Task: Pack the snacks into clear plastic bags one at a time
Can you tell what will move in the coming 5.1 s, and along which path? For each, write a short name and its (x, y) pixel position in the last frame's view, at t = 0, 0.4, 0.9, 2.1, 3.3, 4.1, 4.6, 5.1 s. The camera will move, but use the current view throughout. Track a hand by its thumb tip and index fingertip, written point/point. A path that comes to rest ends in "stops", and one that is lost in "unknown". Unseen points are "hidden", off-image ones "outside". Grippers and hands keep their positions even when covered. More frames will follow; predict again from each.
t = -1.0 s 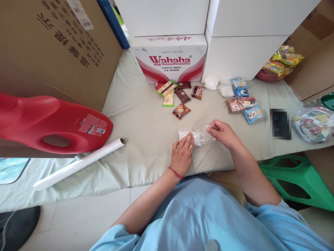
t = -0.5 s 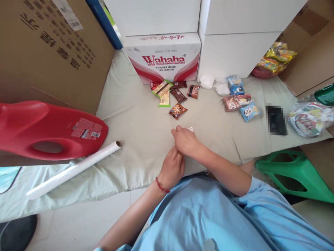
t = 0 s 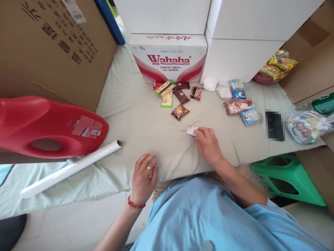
red and white snack pack in clear wrap: (193, 132) (235, 126) (237, 123) stops
clear plastic wrap sheet: (210, 83) (210, 83) (210, 83) (195, 82) (198, 140) (198, 136) (193, 140) (194, 136)
left hand: (155, 166)/(159, 163) (146, 162)/(149, 159) (147, 162)/(149, 159) (146, 162)/(149, 159) (198, 143)/(197, 143) (189, 138)/(184, 138) (194, 136)/(189, 141) (187, 139)/(182, 143)
right hand: (199, 137)/(193, 132) (243, 121)/(238, 119) (226, 89)/(229, 84) (197, 84)/(197, 85) (202, 144)/(201, 141) (210, 138)/(211, 139) (204, 148)/(203, 150) (204, 145)/(203, 136)

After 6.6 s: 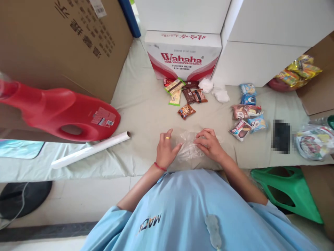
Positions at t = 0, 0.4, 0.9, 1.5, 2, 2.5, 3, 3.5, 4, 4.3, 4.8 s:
clear plastic wrap sheet: (190, 147) (196, 143) (196, 143) (201, 143) (206, 146) (204, 145) (204, 141) (205, 140) (198, 142) stops
left hand: (182, 143)/(177, 133) (177, 134)/(178, 140) (172, 136)/(170, 131) (180, 145)/(183, 134) (181, 143)/(185, 137) (181, 136)/(183, 130) (174, 123)/(173, 119) (189, 138)/(192, 129) (181, 138)/(181, 125) stops
right hand: (197, 143)/(193, 144) (219, 135)/(218, 137) (215, 135)/(216, 139) (226, 134)/(228, 134) (234, 138)/(233, 137) (191, 159)/(182, 157) (188, 160)/(177, 157) (195, 156)/(186, 152) (211, 130)/(208, 124) (194, 100)/(192, 99) (184, 89)/(179, 84)

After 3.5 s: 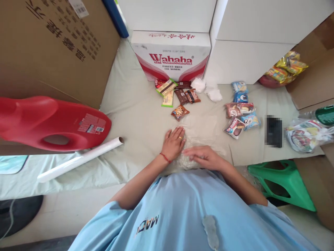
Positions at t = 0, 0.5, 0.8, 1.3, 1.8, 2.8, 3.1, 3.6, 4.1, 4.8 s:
clear plastic wrap sheet: (198, 142) (192, 143) stops
green and yellow snack packets: (168, 91) (168, 91) (168, 91) (167, 90) (168, 98) (207, 119) (206, 138) (200, 140) (199, 138) (215, 132)
left hand: (184, 139)/(186, 130) (176, 140)/(175, 127) (177, 140)/(176, 127) (176, 140)/(175, 127) (176, 140)/(174, 128) (176, 140)/(175, 127) (176, 139)/(174, 127) (176, 139)/(174, 127) (175, 139)/(174, 128) (177, 142)/(172, 128)
right hand: (190, 157)/(181, 154) (205, 130)/(202, 124) (186, 100)/(185, 99) (176, 90)/(170, 85) (170, 93)/(164, 94) (207, 119)/(201, 122) (210, 138)/(211, 140) (199, 145)/(206, 131) (196, 144)/(203, 136) (215, 140)/(215, 132)

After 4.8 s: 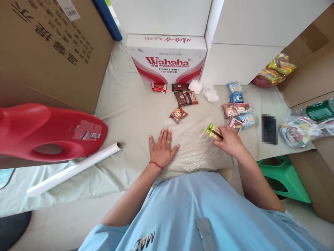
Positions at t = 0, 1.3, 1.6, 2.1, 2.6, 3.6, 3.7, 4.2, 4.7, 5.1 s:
clear plastic wrap sheet: (193, 145) (193, 145) (193, 145) (193, 145) (193, 146) (191, 148) (191, 148) (191, 148) (189, 139) (185, 134)
green and yellow snack packets: (214, 132) (187, 142) (191, 140) (190, 140) (195, 139) (191, 138) stops
left hand: (177, 144)/(172, 130) (174, 143)/(169, 130) (175, 143)/(169, 131) (175, 143)/(169, 130) (168, 156)/(176, 151) (172, 154)/(174, 142) (172, 154)/(174, 142) (164, 170)/(173, 163) (165, 141)/(165, 144) (154, 139)/(157, 135)
right hand: (215, 141)/(215, 132) (189, 149)/(186, 137) (194, 145)/(189, 136) (193, 144)/(188, 135) (212, 166)/(208, 160) (197, 143)/(192, 134) (196, 142)/(191, 134) (213, 167)/(209, 158) (210, 138)/(209, 139) (205, 129)/(204, 130)

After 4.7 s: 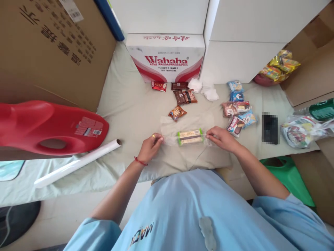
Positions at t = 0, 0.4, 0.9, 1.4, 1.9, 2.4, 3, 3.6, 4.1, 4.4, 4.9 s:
clear plastic wrap sheet: (187, 137) (184, 133) (188, 132) (185, 135) (189, 137) (190, 138) (195, 136) (195, 138) (198, 137) (196, 138) (190, 136)
left hand: (163, 139)/(163, 142) (151, 136)/(154, 132) (186, 138)/(190, 132) (185, 141)/(191, 135) (169, 134)/(166, 130) (176, 140)/(173, 136) (191, 142)/(194, 140) (191, 149)/(195, 138) (191, 148)/(196, 139) (190, 148)/(194, 139) (193, 150)/(196, 142)
right hand: (207, 136)/(207, 138) (203, 128)/(203, 129) (188, 121)/(188, 115) (191, 136)/(190, 138) (193, 143)/(183, 142) (193, 145)/(185, 144) (198, 148)/(190, 148) (206, 132)/(208, 126) (221, 128)/(221, 125) (209, 136)/(210, 136) (196, 133)/(197, 134)

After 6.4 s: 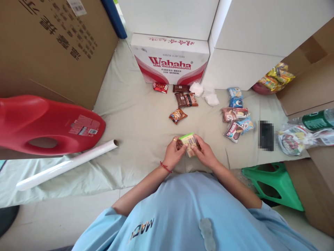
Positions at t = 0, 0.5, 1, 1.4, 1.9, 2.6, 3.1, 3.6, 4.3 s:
clear plastic wrap sheet: (188, 144) (218, 125) (221, 127) stops
green and yellow snack packets: (188, 144) (218, 125) (221, 127) stops
clear plastic wrap sheet: (211, 98) (211, 98) (211, 98) (212, 97) (212, 110) (190, 148) (192, 143) (192, 148) (187, 154)
left hand: (188, 144)/(185, 141) (157, 148)/(158, 146) (151, 166)/(152, 154) (150, 166)/(151, 155) (154, 157)/(157, 156) (189, 145)/(188, 147) (192, 150)/(188, 147) (178, 139)/(173, 142) (176, 156)/(174, 147)
right hand: (191, 146)/(190, 135) (221, 125)/(221, 118) (218, 104)/(216, 103) (214, 102)/(212, 103) (215, 122)/(216, 120) (200, 145)/(198, 140) (194, 144)/(196, 145) (204, 141)/(206, 141) (199, 139)/(199, 139)

